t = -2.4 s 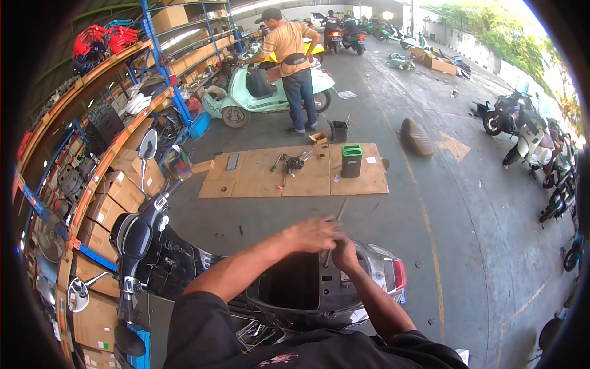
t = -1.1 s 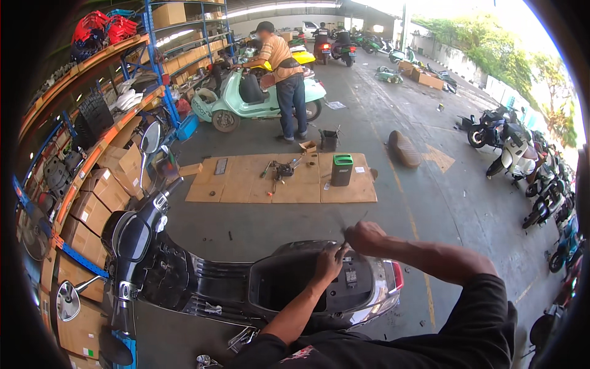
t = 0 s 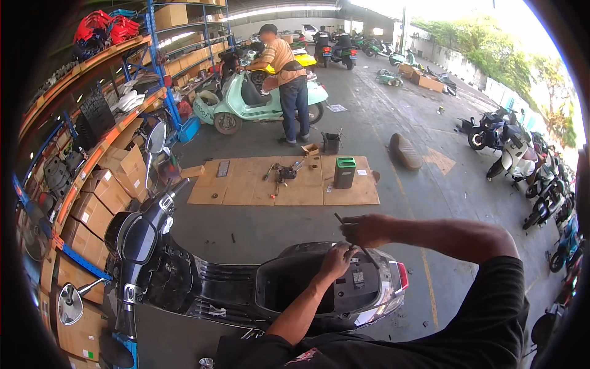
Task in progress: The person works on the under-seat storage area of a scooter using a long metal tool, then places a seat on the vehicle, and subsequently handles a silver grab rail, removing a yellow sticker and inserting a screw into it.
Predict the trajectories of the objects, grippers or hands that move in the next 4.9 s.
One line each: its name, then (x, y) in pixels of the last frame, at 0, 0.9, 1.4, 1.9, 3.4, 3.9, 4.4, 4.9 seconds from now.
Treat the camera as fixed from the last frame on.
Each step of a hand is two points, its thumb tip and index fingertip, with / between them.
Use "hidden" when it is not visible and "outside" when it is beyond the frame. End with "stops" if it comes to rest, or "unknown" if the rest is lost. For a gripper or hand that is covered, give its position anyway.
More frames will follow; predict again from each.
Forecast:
metal T-handle socket wrench: (352, 247) (346, 245) (346, 244) (343, 247) (342, 254) (347, 274) (333, 304) (317, 313)
left hand: (356, 249)/(351, 250) (350, 248)/(346, 248) (351, 249)/(347, 249) (347, 257)/(345, 255) (290, 311)/(293, 311) (285, 321)/(286, 318) (278, 302)/(281, 298) (279, 312)/(282, 309)
right hand: (353, 247)/(349, 236) (353, 243)/(356, 241) (352, 246)/(346, 244) (338, 244)/(345, 245) (350, 244)/(350, 245) (379, 262)/(375, 256) (364, 305)/(361, 299) (349, 310)/(341, 306)

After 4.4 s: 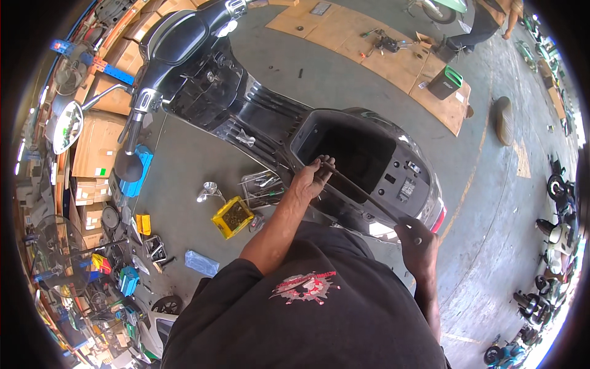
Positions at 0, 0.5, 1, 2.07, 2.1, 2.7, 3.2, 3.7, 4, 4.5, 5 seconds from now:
metal T-handle socket wrench: (371, 199) (349, 197) (307, 214) (215, 261) (218, 257) (241, 242) (238, 241) (224, 244) (191, 260) (185, 284) (298, 267)
small metal bolt: hidden hidden hidden (195, 260) (201, 256) (238, 237) (236, 235) (221, 228) (185, 226) (190, 221) (205, 205)
left hand: (317, 159)/(322, 156) (311, 169)/(315, 169) (266, 195)/(269, 193) (196, 262)/(198, 259) (200, 257)/(202, 254) (237, 239)/(239, 236) (236, 237)/(237, 234) (220, 229)/(222, 227) (186, 229)/(188, 227) (165, 247)/(171, 238) (206, 210)/(216, 208)
right hand: (401, 228)/(402, 220) (385, 222)/(381, 212) (328, 227)/(326, 218) (270, 226)/(271, 221) (263, 221)/(264, 216) (256, 215)/(256, 216) (252, 216)/(249, 215) (218, 221)/(221, 220) (186, 224)/(183, 221) (180, 250)/(162, 245) (350, 290)/(358, 266)

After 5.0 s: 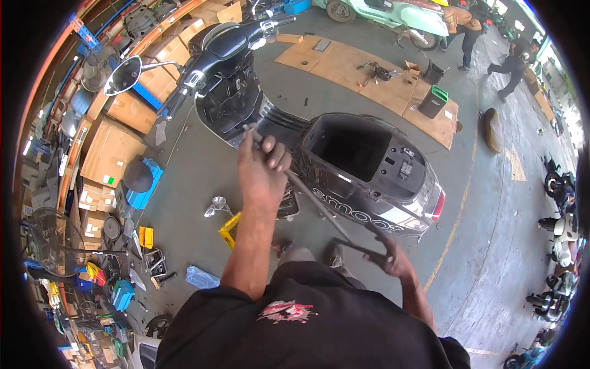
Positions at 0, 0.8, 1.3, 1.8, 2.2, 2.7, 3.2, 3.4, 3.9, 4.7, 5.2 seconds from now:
metal T-handle socket wrench: (318, 205) (354, 162) (345, 158) (338, 158) (327, 151) (322, 143) (313, 134) (308, 137) (308, 130) (311, 136) (316, 129)
left hand: (247, 133)/(257, 130) (328, 160)/(326, 159) (320, 168)/(320, 167) (320, 167)/(320, 164) (320, 162)/(320, 159) (317, 147)/(314, 141) (315, 142)/(316, 140) (315, 144)/(318, 140) (315, 142)/(316, 141) (318, 144)/(319, 140) (317, 137)/(318, 135)
right hand: (367, 251)/(371, 225) (368, 157)/(368, 157) (347, 139)/(347, 139) (334, 134)/(338, 137) (327, 130)/(330, 134) (311, 144)/(312, 147) (317, 128)/(318, 128) (308, 132)/(308, 132) (316, 130)/(310, 131) (314, 135)/(313, 137) (321, 131)/(322, 134)

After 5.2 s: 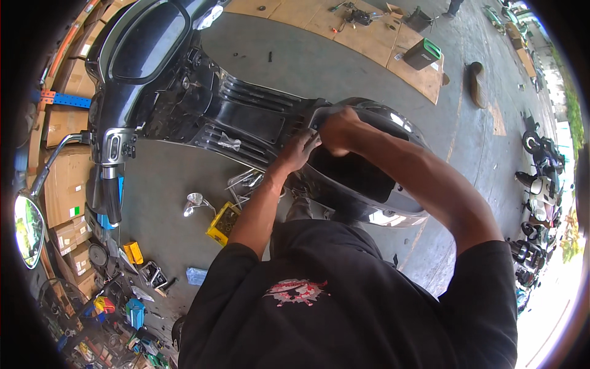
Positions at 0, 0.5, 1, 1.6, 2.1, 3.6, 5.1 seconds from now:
metal T-handle socket wrench: (319, 136) (309, 143) (311, 143) (309, 141) (308, 143) (261, 222) hidden
left hand: (317, 141)/(318, 137) (313, 144)/(315, 139) (313, 147)/(314, 142) (311, 146)/(314, 137) (312, 145)/(312, 139) (237, 250)/(260, 246) (261, 311)/(260, 304)
right hand: (333, 151)/(331, 149) (319, 158)/(316, 157) (312, 126)/(315, 116) (315, 141)/(315, 141) (317, 146)/(317, 142) (423, 174)/(425, 170) (284, 228)/(284, 230)

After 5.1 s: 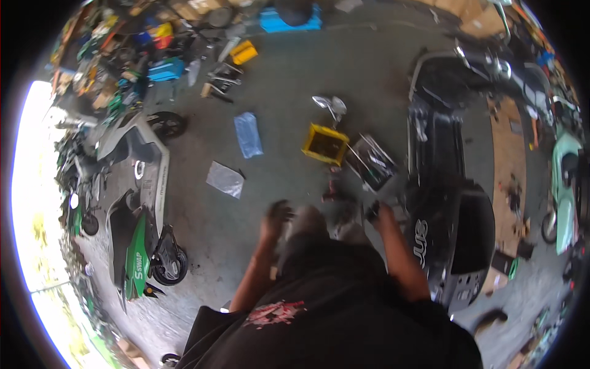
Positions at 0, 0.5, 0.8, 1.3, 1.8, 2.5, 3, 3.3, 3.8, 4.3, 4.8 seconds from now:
metal T-handle socket wrench: hidden (358, 187) (351, 185) (369, 163) hidden hidden hidden hidden hidden hidden hidden
black scooter seat: (293, 10) (293, 10) (293, 10) (293, 10) (293, 10) (290, 9) outside outside (170, 31) (143, 216) (339, 330)
left hand: (283, 206)/(286, 202) (233, 279)/(231, 280) (214, 190)/(215, 196) (224, 164)/(224, 170) (240, 93)/(240, 96) (267, 8)/(265, 16) outside/(269, 1) outside (233, 10)/(250, 49) (306, 173)/(287, 195) (393, 188)/(387, 212)
right hand: (376, 201)/(373, 202) (358, 185)/(353, 186) (346, 186)/(349, 190) (326, 214)/(333, 220) (332, 124)/(333, 127) (309, 27)/(310, 37) (285, 8)/(296, 13) (245, 1)/outside (147, 125)/(151, 142) (76, 252)/(81, 272) outside

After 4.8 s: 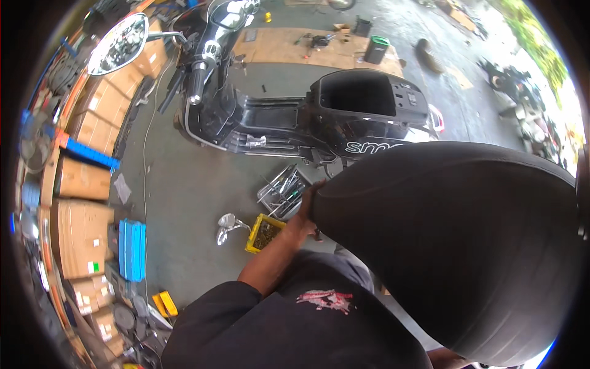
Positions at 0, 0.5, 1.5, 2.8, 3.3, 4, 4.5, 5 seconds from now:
black scooter seat: (456, 244) (431, 114) (372, 36) (364, 58) (381, 81) (390, 69) stops
left hand: (322, 182)/(344, 187) (294, 148)/(310, 141) (330, 77)/(335, 89) (355, 66)/(337, 66) (376, 100)/(360, 98) (358, 289)/(360, 292) (332, 328)/(335, 326) (206, 313)/(211, 312)
right hand: (522, 307)/(528, 296) (520, 111)/(515, 103) outside (418, 28)/(401, 32) (450, 79)/(429, 76) (463, 52)/(455, 54) (367, 197)/(363, 195) (299, 222)/(301, 222)

